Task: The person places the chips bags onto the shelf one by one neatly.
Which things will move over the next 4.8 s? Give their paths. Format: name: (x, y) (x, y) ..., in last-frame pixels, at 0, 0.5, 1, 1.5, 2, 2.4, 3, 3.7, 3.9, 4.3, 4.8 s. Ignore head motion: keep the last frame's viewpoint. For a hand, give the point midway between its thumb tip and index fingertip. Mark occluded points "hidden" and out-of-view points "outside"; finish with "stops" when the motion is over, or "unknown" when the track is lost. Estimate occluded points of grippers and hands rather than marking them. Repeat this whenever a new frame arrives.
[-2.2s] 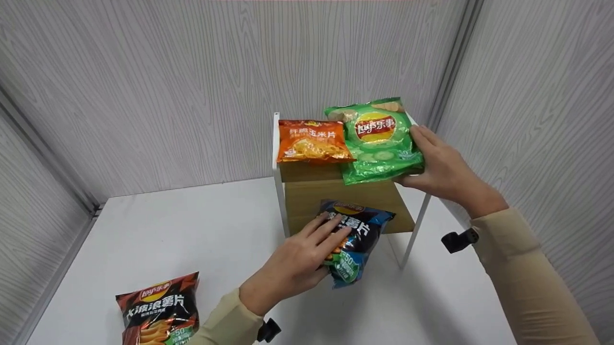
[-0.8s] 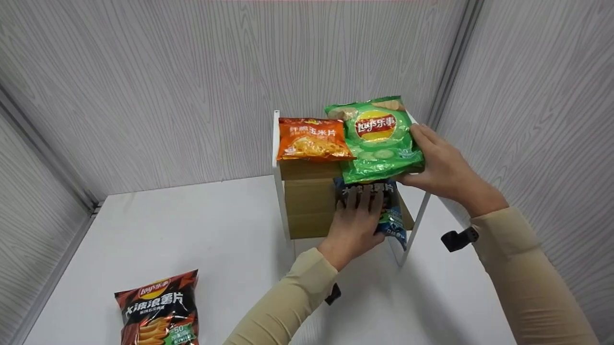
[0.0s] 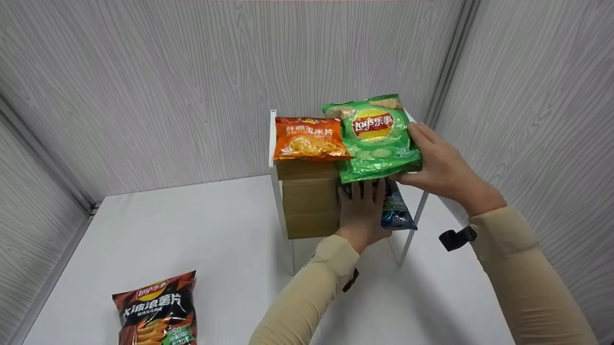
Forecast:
left hand: (383, 199) (385, 199) (387, 195) (373, 198) (367, 214) (354, 223) (324, 234) (248, 239) (225, 243) (187, 252) (176, 282)

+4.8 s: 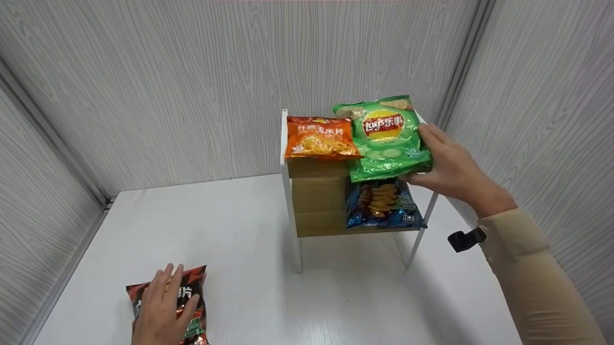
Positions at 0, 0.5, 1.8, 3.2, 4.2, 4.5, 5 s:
red and black chips bag: (169, 310) (168, 310) (189, 302) (209, 294) (213, 287) (213, 285) (212, 282)
left hand: (188, 276) (201, 298) (213, 287) (225, 305) (230, 299) (225, 296) (221, 291)

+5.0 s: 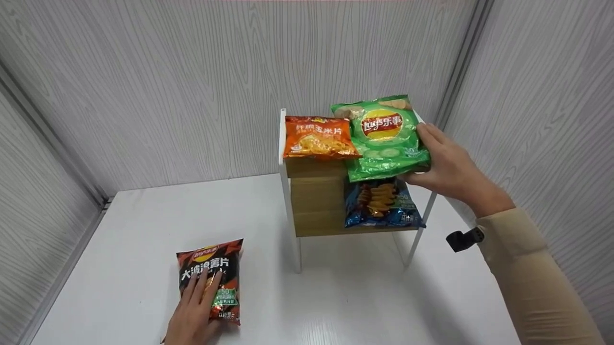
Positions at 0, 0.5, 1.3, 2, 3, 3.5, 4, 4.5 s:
red and black chips bag: (210, 283) (212, 280) (220, 274) (238, 281) (286, 293) (310, 291) (324, 259) (326, 231)
left hand: (220, 291) (216, 287) (218, 281) (230, 292) (286, 309) (306, 307) (316, 277) (327, 244)

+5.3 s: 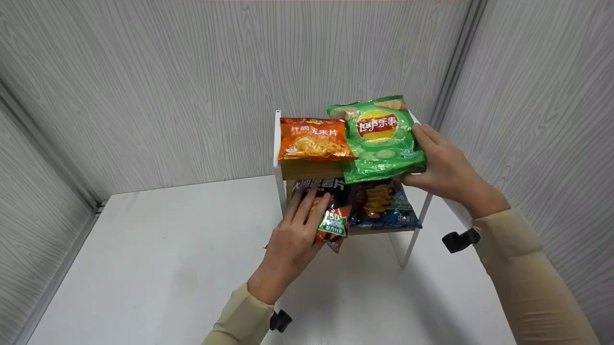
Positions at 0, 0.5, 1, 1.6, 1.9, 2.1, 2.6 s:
red and black chips bag: (315, 208) (319, 197) (320, 195) (321, 199) stops
left hand: (325, 209) (325, 193) (325, 188) (329, 199) (331, 199) (333, 200) (326, 217)

